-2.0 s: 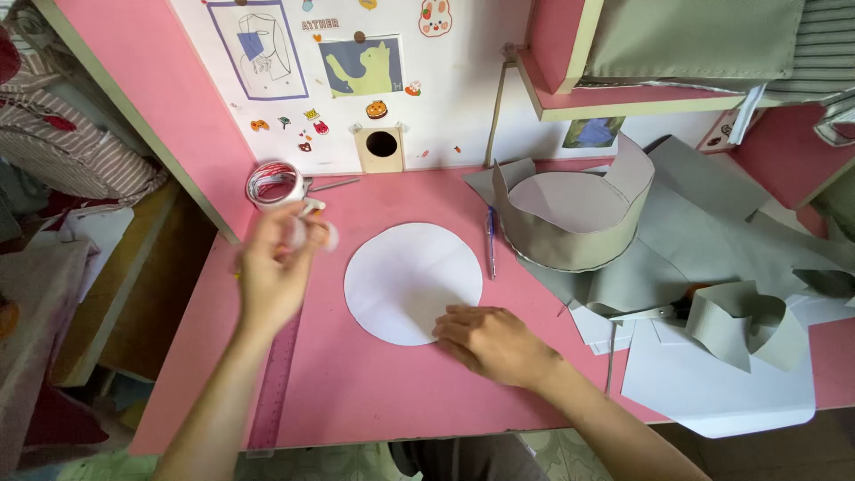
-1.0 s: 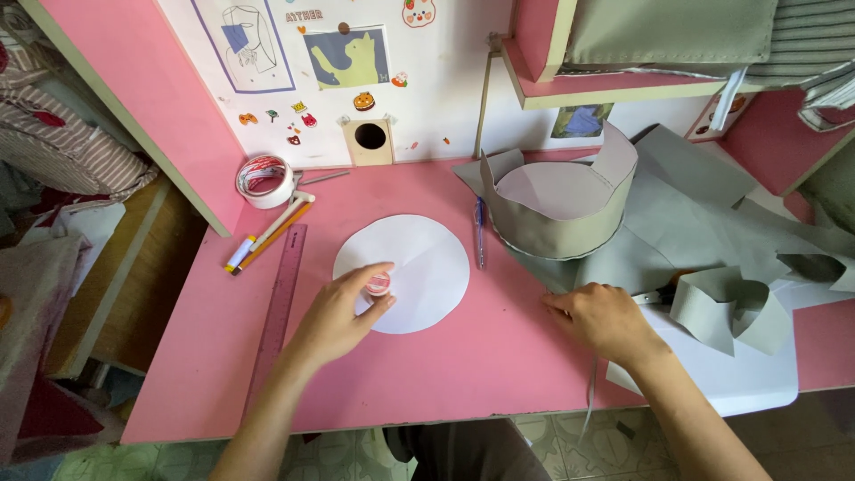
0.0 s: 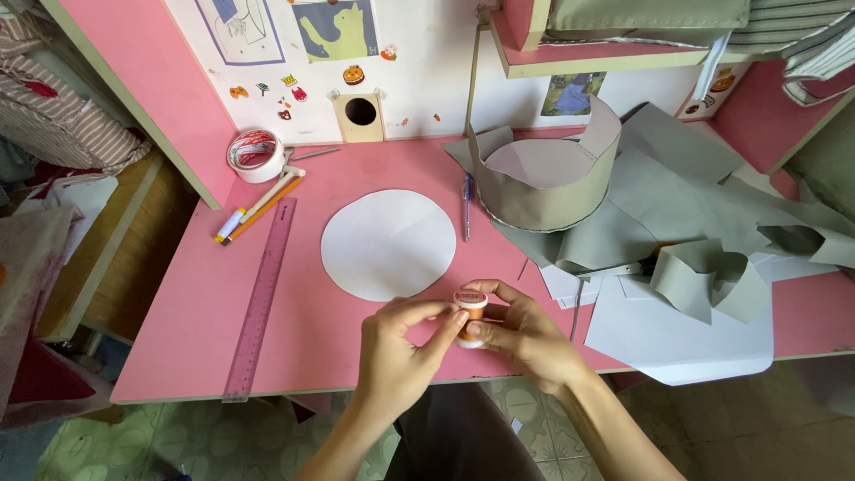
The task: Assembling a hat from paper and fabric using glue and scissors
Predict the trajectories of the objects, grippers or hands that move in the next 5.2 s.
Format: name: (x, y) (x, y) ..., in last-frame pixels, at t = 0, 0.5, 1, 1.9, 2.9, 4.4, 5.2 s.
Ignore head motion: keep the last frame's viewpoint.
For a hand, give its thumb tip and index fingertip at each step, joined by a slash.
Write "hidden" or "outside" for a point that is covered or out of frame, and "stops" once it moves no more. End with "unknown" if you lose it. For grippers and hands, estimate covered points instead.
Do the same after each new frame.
orange thread spool: (470, 318) (521, 311) (482, 324) (474, 323) (443, 322) (449, 338) (452, 339)
left hand: (463, 314)/(466, 308) (436, 316)/(439, 321) (481, 335)/(471, 309) (451, 336)/(463, 320) (430, 329)/(436, 284) (426, 345)/(424, 311) (423, 359)/(434, 366)
right hand: (467, 331)/(461, 295) (503, 312)/(508, 310) (498, 292)/(464, 294) (457, 358)/(458, 309) (462, 345)/(448, 304) (453, 347)/(474, 310) (463, 359)/(468, 314)

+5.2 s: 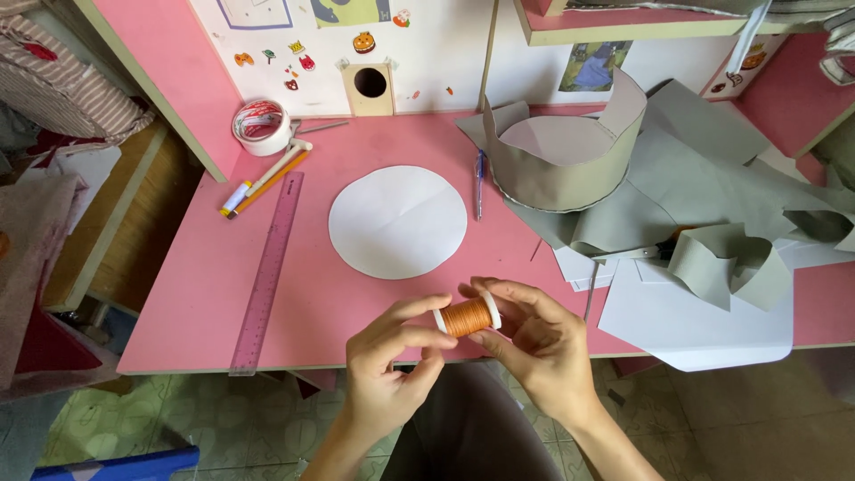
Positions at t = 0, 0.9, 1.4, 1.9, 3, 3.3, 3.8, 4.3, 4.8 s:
orange thread spool: (468, 317) (461, 319) (468, 322) (461, 314) (509, 286) (528, 287) (563, 253) (598, 271) (636, 258)
length of orange thread: hidden hidden hidden hidden hidden (449, 206) (435, 179) (427, 193) (416, 184)
left hand: (436, 337)/(449, 344) (446, 343)/(445, 305) (452, 340)/(448, 313) (430, 321)/(438, 313) (356, 207)/(360, 206) (423, 169)/(423, 173) (375, 143)/(378, 149) (317, 140)/(325, 149) (283, 144)/(292, 150)
right hand: (478, 338)/(485, 291) (485, 330)/(499, 285) (487, 342)/(505, 299) (471, 329)/(488, 307) (496, 272)/(491, 260) (524, 290)/(504, 260) (560, 248)/(556, 229) (587, 278)/(557, 264) (639, 269)/(617, 235)

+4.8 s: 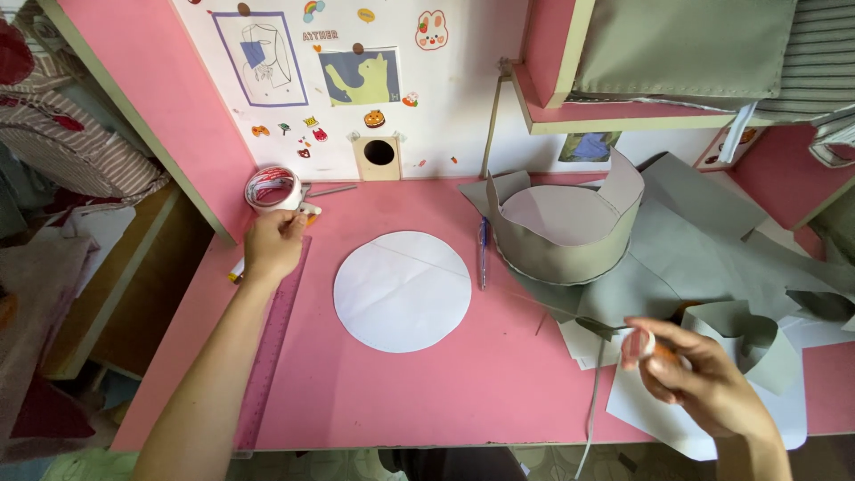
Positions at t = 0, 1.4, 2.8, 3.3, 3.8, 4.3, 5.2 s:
orange thread spool: (649, 351) hidden hidden (464, 272) (467, 301) (512, 316) (668, 340)
length of orange thread: (427, 265) (384, 288) (373, 252) (348, 272) (362, 263) (478, 332) (418, 329)
left hand: (299, 219)/(307, 224) (358, 379)/(361, 379) (334, 311)/(340, 312) (383, 353)/(375, 359) (416, 301)/(442, 259) (461, 340)/(454, 341) (315, 330)/(319, 338)
right hand: (653, 365)/(628, 325) (482, 305)/(483, 316) (436, 244)/(444, 265) (460, 231)/(471, 267) (466, 250)/(465, 291) (507, 296)/(515, 300) (667, 318)/(679, 329)

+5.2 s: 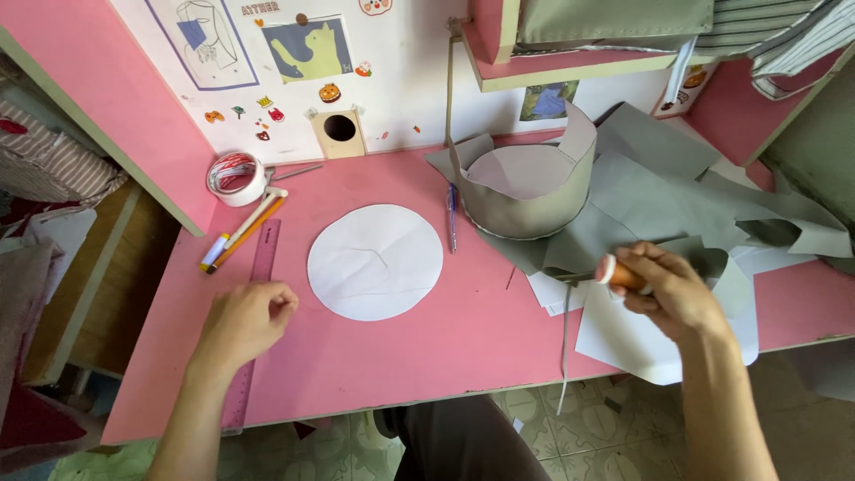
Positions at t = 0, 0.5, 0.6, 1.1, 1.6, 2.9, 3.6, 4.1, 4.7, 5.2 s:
orange thread spool: (621, 275) (510, 291) (504, 296) (459, 305) (449, 292) (444, 298) (444, 298) (447, 301) (319, 188) (275, 179)
orange-handled scissors: (630, 266) (630, 266) (630, 266) (630, 266) (629, 271) (497, 365) (491, 370) (610, 285) (619, 255) (617, 255)
length of orange thread: (387, 291) (353, 268) (351, 271) (346, 278) (352, 272) (346, 285) (344, 273) stops
left hand: (289, 305)/(294, 312) (471, 313)/(465, 242) (486, 305)/(489, 295) (458, 316)/(455, 295) (458, 306)/(449, 280) (420, 317)/(425, 315) (408, 329)/(404, 306) (440, 304)/(463, 300) (316, 177)/(321, 170) (237, 168)/(238, 155)
right hand: (620, 254)/(631, 263) (512, 261)/(501, 271) (509, 266)/(492, 276) (479, 296)/(468, 311) (643, 277)/(632, 253) (491, 385)/(486, 370) (487, 405)/(478, 373) (595, 312)/(609, 282) (615, 269)/(602, 244) (605, 239)/(624, 205)

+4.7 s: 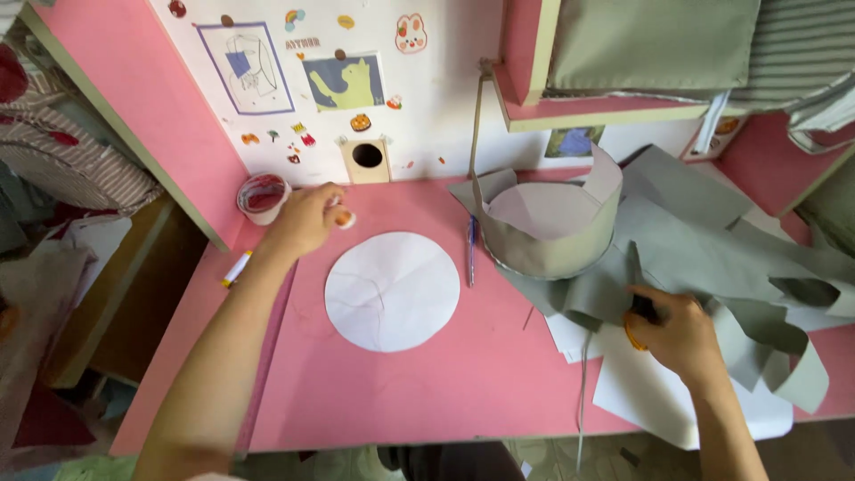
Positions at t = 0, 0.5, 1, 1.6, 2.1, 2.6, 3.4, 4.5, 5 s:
orange thread spool: (341, 215) (299, 203) (264, 193) stops
length of orange thread: (358, 297) (358, 297) (358, 297) (373, 306) (371, 314) (379, 316) stops
sewing needle: (528, 318) (528, 318) hidden hidden (472, 349) (466, 360) stops
left hand: (338, 206)/(344, 199) (264, 191)/(266, 178) (329, 223)/(317, 202) (435, 408)/(433, 406) (458, 371)/(459, 362) (450, 373)/(454, 372) (452, 374)/(456, 374) (451, 374)/(456, 376) (454, 376)/(460, 371)
right hand: (636, 320)/(624, 293) (627, 289)/(648, 256) (537, 321)/(534, 319) (512, 348)/(514, 338) (476, 368)/(467, 364) (465, 384)/(454, 380) stops

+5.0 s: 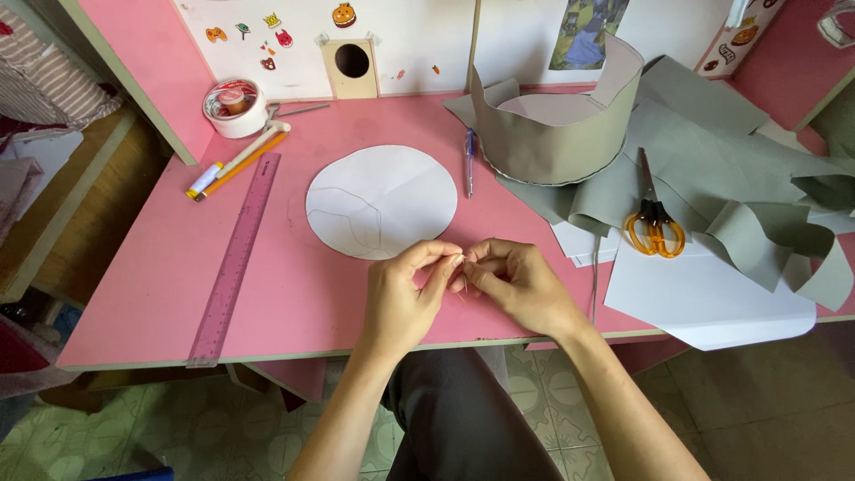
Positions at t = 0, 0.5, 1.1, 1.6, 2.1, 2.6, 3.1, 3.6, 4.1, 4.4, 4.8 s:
length of orange thread: (367, 223) (368, 222) (458, 259) (387, 219) (392, 213) (457, 247) (454, 248) (451, 252) (451, 255) (464, 259) (460, 254)
sewing needle: (464, 266) (467, 263) hidden hidden hidden hidden (455, 249) (453, 254) (453, 255) hidden hidden
left hand: (453, 258)/(459, 252) (459, 265)/(466, 263) (463, 264)/(459, 258) (276, 227)/(282, 216) (267, 209)/(268, 210) (453, 259)/(458, 244) (429, 255)/(425, 258) (435, 256)/(441, 256) (437, 260)/(434, 260) (445, 267)/(455, 265) (450, 247)/(458, 247)
right hand: (461, 274)/(451, 270) (478, 283)/(467, 259) (540, 237)/(542, 227) (549, 229)/(576, 207) (544, 236)/(597, 208) (457, 263)/(445, 218) (465, 256)/(451, 249) (459, 262)/(452, 251) (461, 264)/(453, 257) (475, 247)/(462, 243) (460, 257)/(454, 247)

